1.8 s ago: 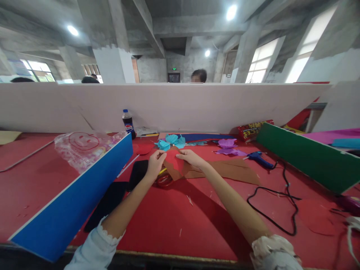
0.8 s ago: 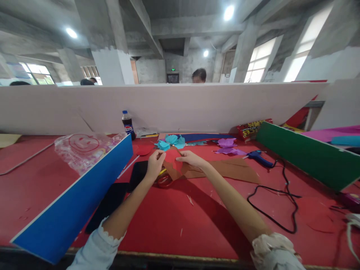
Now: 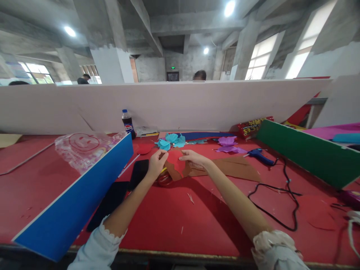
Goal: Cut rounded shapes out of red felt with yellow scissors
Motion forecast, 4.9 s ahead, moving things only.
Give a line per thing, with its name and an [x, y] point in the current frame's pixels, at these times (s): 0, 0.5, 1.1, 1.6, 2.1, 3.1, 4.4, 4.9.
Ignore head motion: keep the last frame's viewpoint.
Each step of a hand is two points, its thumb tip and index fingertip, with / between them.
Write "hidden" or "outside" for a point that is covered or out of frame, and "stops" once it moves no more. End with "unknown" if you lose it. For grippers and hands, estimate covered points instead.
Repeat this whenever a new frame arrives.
red felt shape with brown felt backing: [177, 162] [177, 163] [176, 162] [177, 162] [178, 159] [189, 147] [205, 158] [203, 162]
yellow and red scissors: [164, 175] [164, 175] [164, 175] [164, 175] [164, 175] [170, 165] [180, 162] [184, 164]
left hand: [168, 155]/[169, 156] [169, 155]/[169, 157] [168, 155]/[168, 157] [168, 155]/[168, 156] [167, 154]/[168, 156] [168, 171]/[164, 169] [176, 172]/[179, 164] [180, 174]/[182, 165]
right hand: [180, 160]/[175, 156] [180, 161]/[176, 160] [178, 159]/[175, 160] [179, 158]/[176, 159] [181, 154]/[178, 156] [194, 142]/[190, 142] [212, 157]/[207, 157] [210, 158]/[207, 162]

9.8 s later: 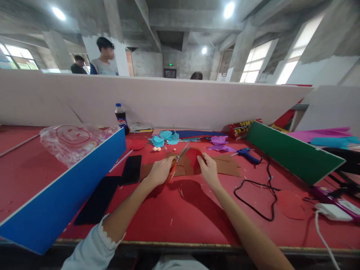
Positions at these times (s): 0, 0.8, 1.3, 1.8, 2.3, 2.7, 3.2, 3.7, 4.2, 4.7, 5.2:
red felt shape with brown felt backing: [192, 160] [193, 159] [194, 159] [194, 159] [194, 160] [193, 160] [192, 161] [192, 161] [192, 162] [188, 165] [184, 173]
yellow and red scissors: [177, 160] [175, 161] [175, 160] [175, 161] [175, 162] [174, 162] [175, 162] [174, 162] [173, 159] [166, 166] [158, 171]
left hand: [173, 169]/[174, 161] [170, 167]/[174, 161] [170, 168]/[174, 162] [170, 168]/[174, 163] [171, 170]/[174, 164] [170, 171]/[174, 165] [170, 170]/[174, 165] [170, 170]/[174, 166] [170, 166]/[170, 162] [169, 168]/[161, 169] [178, 168]/[179, 171]
right hand: [199, 157]/[197, 158] [200, 157]/[197, 157] [201, 156]/[198, 157] [201, 156]/[198, 158] [202, 156]/[198, 158] [200, 157]/[198, 159] [199, 158]/[197, 160] [199, 158]/[198, 161] [199, 157]/[198, 161] [195, 161]/[194, 165] [187, 168]/[183, 168]

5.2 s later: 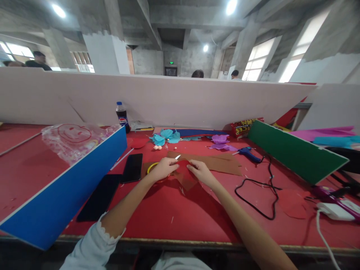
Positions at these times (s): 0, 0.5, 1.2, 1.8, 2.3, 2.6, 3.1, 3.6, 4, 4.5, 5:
red felt shape with brown felt backing: [185, 172] [182, 158] [183, 158] [184, 157] [186, 155] [186, 154] [187, 154] stops
yellow and red scissors: [157, 167] [157, 167] [157, 167] [166, 167] [166, 166] [165, 154] [167, 153] [171, 155] [170, 155] stops
left hand: [180, 166]/[180, 170] [174, 156]/[168, 161] [175, 157]/[167, 162] [168, 168]/[165, 166] [163, 173]/[159, 172] [166, 161]/[164, 160] [164, 163]/[168, 155] [164, 167]/[171, 159] [163, 167]/[170, 158] [162, 167]/[168, 160] unknown
right hand: [188, 166]/[184, 166] [192, 162]/[187, 160] [191, 161]/[188, 163] [194, 160]/[192, 161] [196, 159]/[194, 159] stops

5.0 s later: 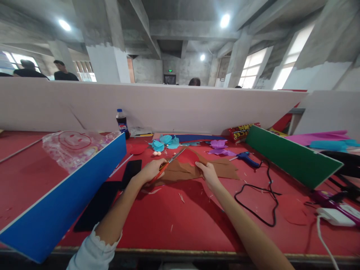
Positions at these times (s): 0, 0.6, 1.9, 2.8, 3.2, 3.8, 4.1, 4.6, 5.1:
right hand: [197, 163]/[194, 163] [194, 165]/[195, 168] stops

